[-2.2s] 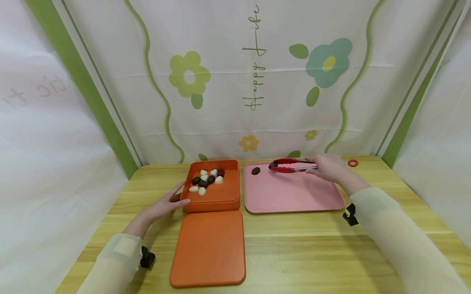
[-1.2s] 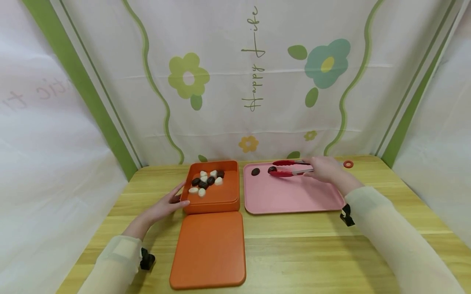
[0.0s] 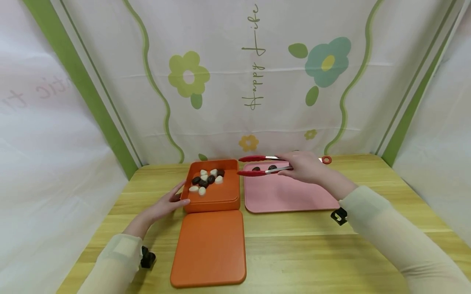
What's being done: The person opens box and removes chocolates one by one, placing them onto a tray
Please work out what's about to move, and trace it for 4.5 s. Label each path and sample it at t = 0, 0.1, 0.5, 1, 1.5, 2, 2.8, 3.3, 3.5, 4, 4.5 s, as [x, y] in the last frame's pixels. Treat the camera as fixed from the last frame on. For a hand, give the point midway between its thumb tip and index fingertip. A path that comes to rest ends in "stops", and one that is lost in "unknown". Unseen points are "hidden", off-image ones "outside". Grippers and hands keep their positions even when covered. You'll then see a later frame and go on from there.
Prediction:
red and steel tongs: [272, 165] [269, 165] [255, 170] [238, 178] [229, 181] [227, 184] [226, 185] [227, 185] [228, 183] [237, 177] [252, 171]
rounded white chocolate: [202, 191] [202, 191] [202, 191] [202, 191] [202, 191] [202, 191] [202, 191] [201, 191] [201, 189] [207, 180] [221, 171]
right hand: [277, 167] [273, 167] [259, 171] [242, 179] [231, 183] [228, 186] [227, 187] [227, 188] [229, 187] [239, 180] [256, 172]

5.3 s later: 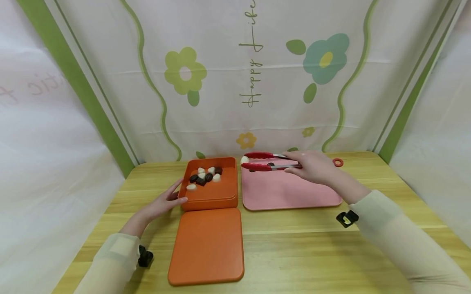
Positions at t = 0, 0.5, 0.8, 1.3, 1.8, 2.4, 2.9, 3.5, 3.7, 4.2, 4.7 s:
red and steel tongs: [280, 162] [295, 165] [305, 165] [314, 166] [319, 166] [317, 166] [316, 166] [313, 162] [306, 161] [285, 161] [265, 164]
rounded white chocolate: [245, 160] [260, 162] [270, 162] [281, 162] [288, 163] stops
right hand: [285, 164] [301, 167] [310, 168] [319, 168] [324, 169] [321, 168] [320, 168] [317, 164] [310, 164] [289, 164] [269, 166]

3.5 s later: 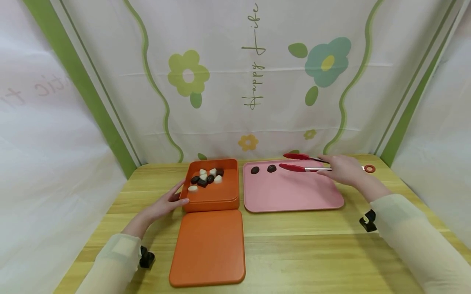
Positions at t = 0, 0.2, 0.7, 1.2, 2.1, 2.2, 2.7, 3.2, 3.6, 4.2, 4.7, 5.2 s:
red and steel tongs: [315, 164] [307, 163] [287, 163] [267, 165] [233, 176] [230, 177] [219, 182] [219, 182] [217, 184] [220, 181] [231, 181] [248, 175]
oval white chocolate: [193, 188] [193, 188] [193, 188] [193, 188] [193, 188] [193, 188] [193, 188] [193, 188] [192, 190] [193, 187] [203, 187] [215, 179]
right hand: [319, 166] [312, 166] [291, 165] [271, 168] [235, 177] [232, 178] [221, 182] [219, 182] [218, 185] [221, 182] [234, 183] [249, 177]

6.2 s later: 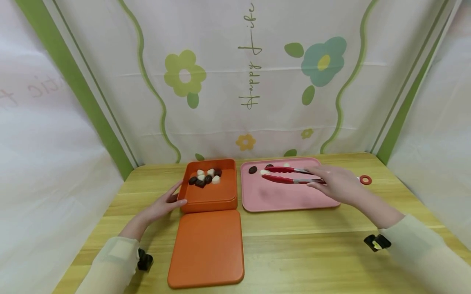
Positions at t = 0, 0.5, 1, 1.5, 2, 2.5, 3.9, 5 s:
red and steel tongs: [302, 176] [327, 173] [339, 170] [338, 169] [334, 169] [333, 170] [299, 168] [249, 173]
oval white chocolate: [265, 172] [290, 166] [303, 162] [305, 162] [305, 163] [304, 165] hidden [304, 165]
right hand: [308, 180] [334, 177] [345, 174] [344, 172] [341, 171] [340, 173] [303, 171] [249, 176]

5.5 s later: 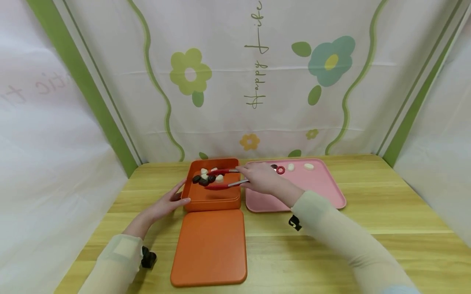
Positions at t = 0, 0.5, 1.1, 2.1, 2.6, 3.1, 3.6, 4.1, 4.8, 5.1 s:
red and steel tongs: [235, 177] [228, 180] [226, 182] [227, 182] [240, 175] [257, 170] [272, 171] [288, 174] [295, 184] [292, 182]
square dark chocolate: [204, 182] [204, 182] [204, 182] [200, 186] [210, 176] [222, 168] [237, 167] [251, 168] [261, 179] [260, 178]
right hand: [238, 179] [229, 181] [228, 184] [228, 184] [243, 180] [259, 173] [275, 174] [293, 178] [299, 188] [296, 185]

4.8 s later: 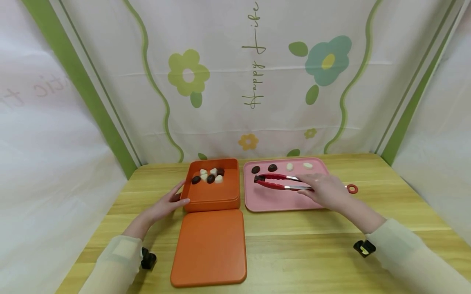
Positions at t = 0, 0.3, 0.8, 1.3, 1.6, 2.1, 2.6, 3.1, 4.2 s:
red and steel tongs: [294, 183] [291, 181] [288, 182] [286, 183] [287, 183] [290, 178] [279, 172] [261, 172] [241, 175]
right hand: [298, 187] [294, 184] [291, 184] [290, 186] [291, 185] [294, 180] [280, 176] [261, 175] [243, 178]

